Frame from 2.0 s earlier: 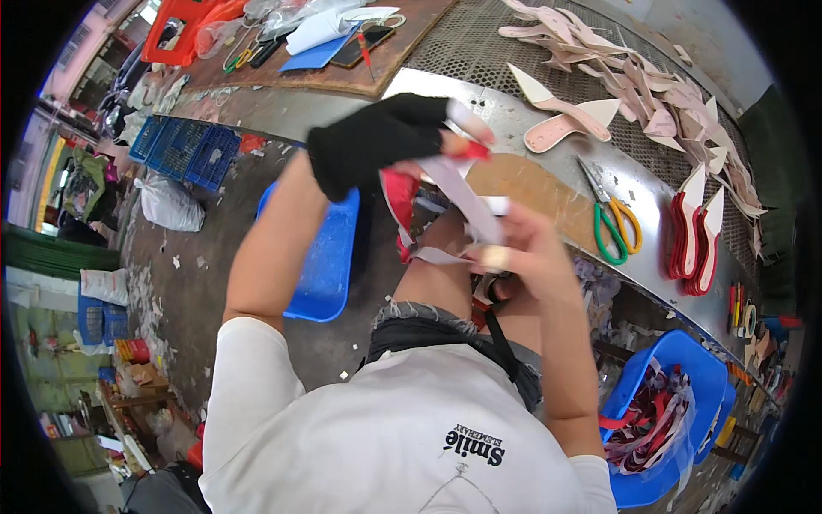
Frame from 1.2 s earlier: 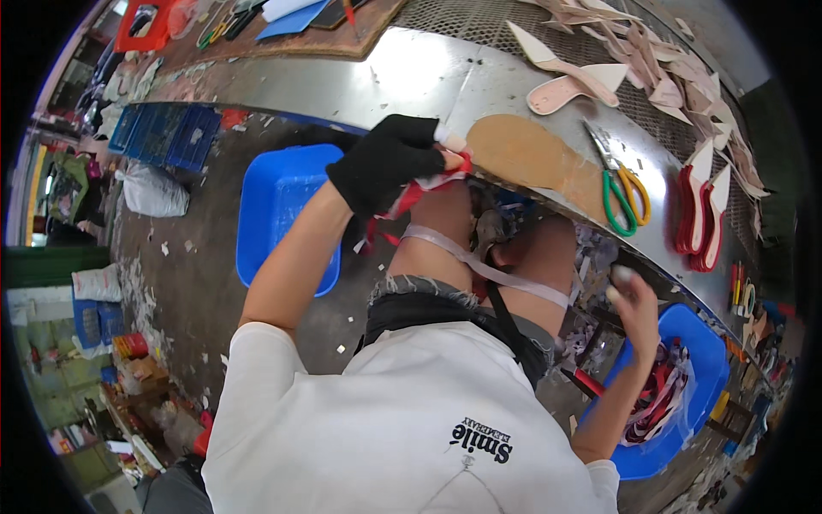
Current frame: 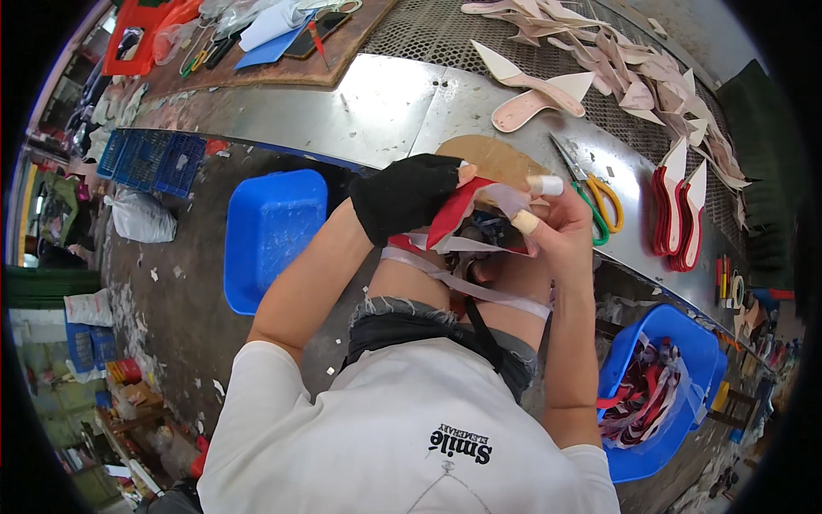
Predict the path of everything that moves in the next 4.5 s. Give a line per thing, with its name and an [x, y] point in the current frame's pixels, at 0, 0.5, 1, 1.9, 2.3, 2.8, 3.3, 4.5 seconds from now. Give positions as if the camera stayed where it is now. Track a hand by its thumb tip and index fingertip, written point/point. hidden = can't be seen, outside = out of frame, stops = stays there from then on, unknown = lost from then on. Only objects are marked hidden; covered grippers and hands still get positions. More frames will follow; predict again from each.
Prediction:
red binding ribbon with pale back: [465, 199] [486, 201] [467, 195] [358, 176] [256, 220] [255, 187] [221, 218] [390, 192]
translucent backing strip: hidden hidden [509, 207] [562, 249] [587, 344] [461, 266] hidden hidden
left hand: [470, 166]/[476, 183] [482, 181]/[486, 183] [467, 160]/[471, 169] [247, 107]/[256, 107] [149, 163]/[161, 152] [162, 120]/[160, 105] [143, 137]/[159, 107] [330, 178]/[335, 169]
right hand: [515, 219]/[518, 179] [501, 218]/[500, 207] [530, 209]/[522, 198] [686, 277]/[685, 251] [725, 343]/[726, 338] [469, 268]/[483, 259] [650, 320]/[658, 311] [704, 291]/[715, 283]

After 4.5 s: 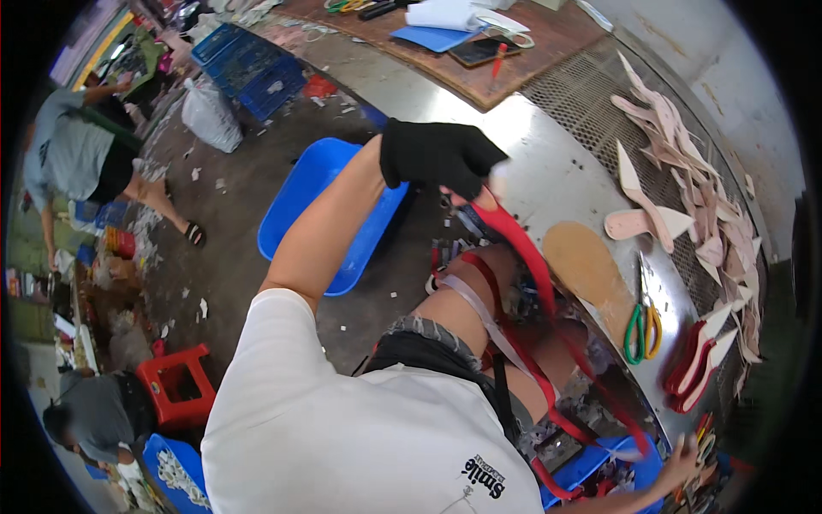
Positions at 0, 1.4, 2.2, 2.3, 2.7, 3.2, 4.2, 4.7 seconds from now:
red binding ribbon with pale back: [524, 251] [562, 315] [558, 325] [558, 324] [565, 324] [543, 326] [603, 317] [631, 318]
green and yellow scissors: [642, 312] [644, 336] [565, 375] [574, 376] [659, 333] [668, 339] stops
pink insole with pointed white toe: [645, 202] [645, 202] [645, 202] [645, 202] [645, 202] [649, 201] [606, 238] [604, 254]
left hand: [480, 208]/[483, 201] [568, 299]/[571, 299] [563, 315]/[561, 320] [562, 314]/[561, 318] [577, 308]/[579, 301] [606, 255]/[616, 244] [600, 217]/[605, 195] [583, 252]/[596, 240]
right hand: [686, 434]/[696, 432] [636, 353]/[647, 341] [543, 396]/[559, 381] [553, 393]/[566, 383] [658, 335]/[672, 336] [646, 224]/[656, 222] [655, 289]/[651, 281] [642, 298]/[638, 290]

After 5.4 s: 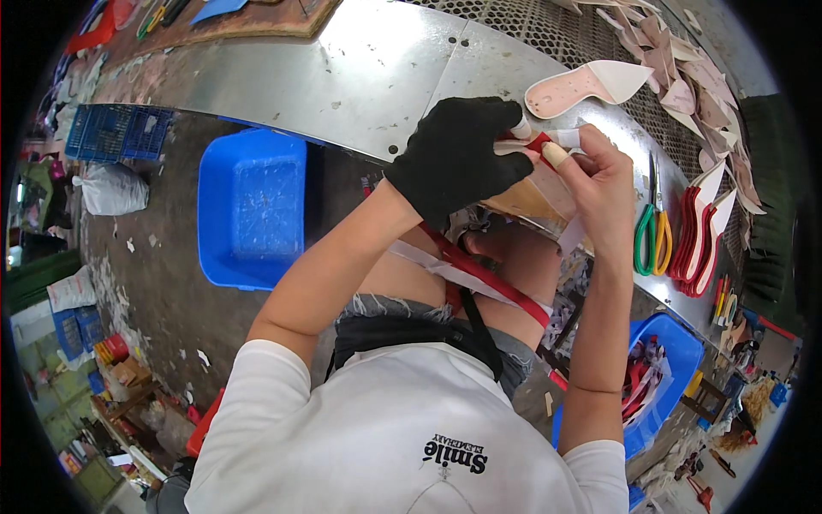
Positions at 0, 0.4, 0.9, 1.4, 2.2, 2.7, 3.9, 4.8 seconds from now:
red binding ribbon with pale back: [565, 218] [568, 236] [561, 185] [566, 202] [548, 231] [599, 213] [552, 170] [551, 226]
pink insole with pointed white toe: [520, 161] [535, 173] [538, 171] [560, 202] [554, 240] [536, 267] [568, 236] [532, 231]
left hand: [524, 163]/[522, 132] [518, 160]/[531, 137] [520, 154]/[539, 140] [552, 185]/[571, 163] [520, 230]/[531, 205] [553, 240]/[561, 231] [582, 220]/[583, 191] [542, 183]/[537, 192]
right hand: [551, 150]/[556, 149] [546, 154]/[552, 154] [556, 188]/[564, 180] [589, 223]/[590, 213] [600, 242]/[608, 233] [633, 275]/[625, 263] [568, 230]/[572, 217] [582, 240]/[579, 228]

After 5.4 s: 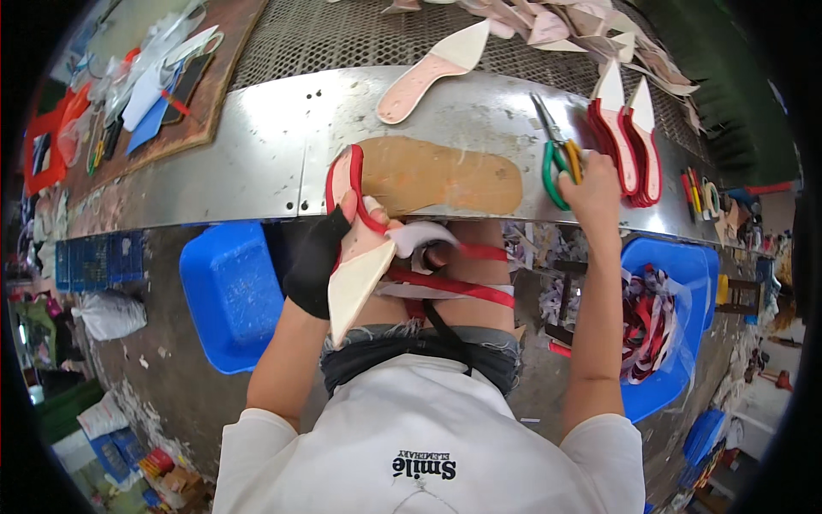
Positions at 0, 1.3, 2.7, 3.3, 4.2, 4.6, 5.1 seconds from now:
red binding ribbon with pale back: [430, 238] [477, 291] stops
green and yellow scissors: [559, 152] [565, 201] [538, 170] stops
pink insole with pointed white toe: [357, 242] [353, 192] [447, 241] [438, 246] [428, 222] [437, 221] [453, 209]
left hand: [339, 195]/[369, 214] [348, 170]/[375, 179] [446, 220]/[446, 200] [448, 234]/[445, 228] [425, 224]/[424, 165] [435, 238]/[429, 184] [444, 262]/[442, 239]
right hand: [569, 170]/[585, 160] [522, 195]/[548, 190] [473, 172]/[472, 191] [458, 170]/[470, 150] [446, 213]/[447, 208] [472, 151]/[467, 157] [453, 161]/[491, 104]

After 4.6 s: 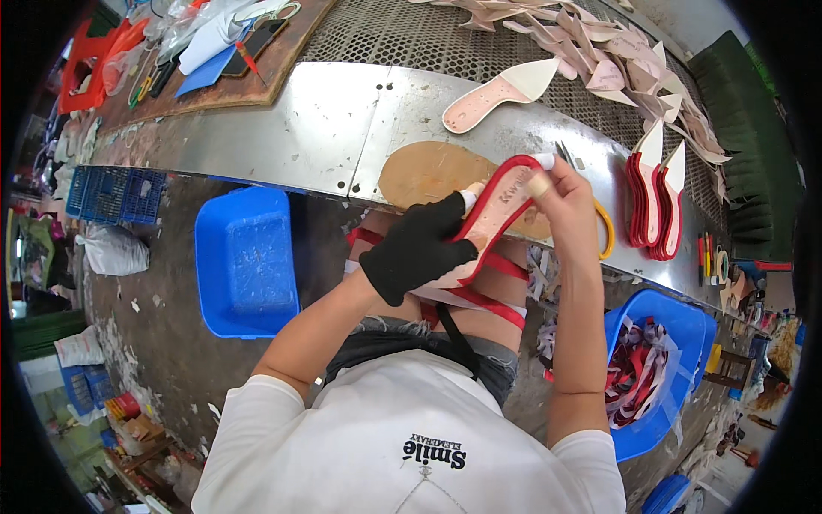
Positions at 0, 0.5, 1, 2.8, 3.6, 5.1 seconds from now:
red binding ribbon with pale back: [495, 305] [495, 305] [495, 305] [495, 305] [470, 241] [482, 232]
pink insole with pointed white toe: [482, 231] [501, 223] [494, 225] [507, 207] [676, 185] [670, 199]
left hand: [475, 246]/[479, 197] [482, 270]/[484, 248] [463, 268]/[471, 234] [485, 188]/[479, 202] [427, 188]/[440, 182] [477, 254]/[480, 276]
right hand: [528, 175]/[522, 180] [510, 181]/[552, 138] [546, 165]/[562, 124] [527, 209]/[523, 190] [666, 203]/[688, 205] [530, 211]/[508, 201]

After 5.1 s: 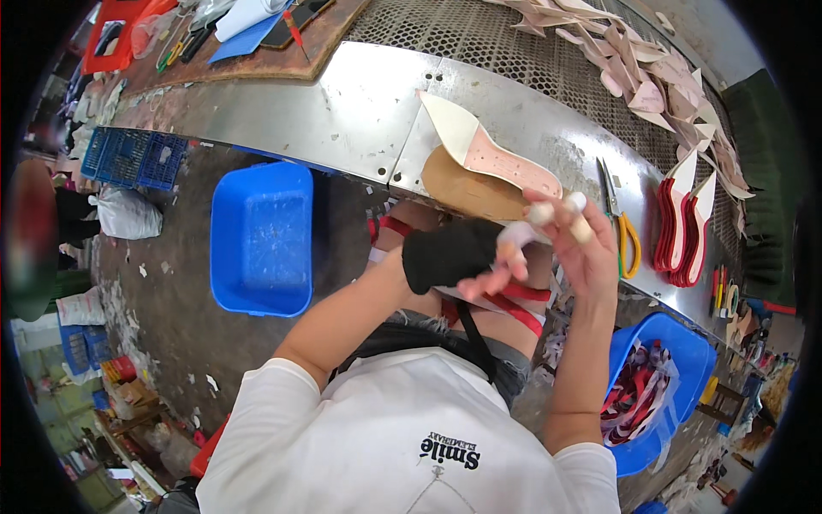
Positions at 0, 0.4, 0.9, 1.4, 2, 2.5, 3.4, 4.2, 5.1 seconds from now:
red binding ribbon with pale back: [516, 236] [517, 240] [565, 208] [550, 241] [531, 227] [532, 216] [525, 242] [554, 205] [574, 217]
pink insole with pointed white toe: [485, 152] [485, 152] [483, 153] [497, 161] [493, 161] [491, 160] [509, 172] [539, 197] [504, 237]
left hand: [516, 259]/[514, 281] [496, 249]/[507, 277] [442, 122]/[427, 119] [476, 148]/[484, 117] [485, 148]/[486, 130] [487, 149]/[482, 130] [499, 162]/[510, 151] [513, 194]/[524, 179] [523, 234]/[517, 239]
right hand: [574, 224]/[553, 211] [524, 250]/[485, 227] [572, 199]/[563, 197] [551, 220]/[551, 210] [521, 154]/[519, 143] [520, 149]/[529, 146] [528, 182]/[535, 178] [566, 219]/[575, 208] [599, 249]/[591, 241]

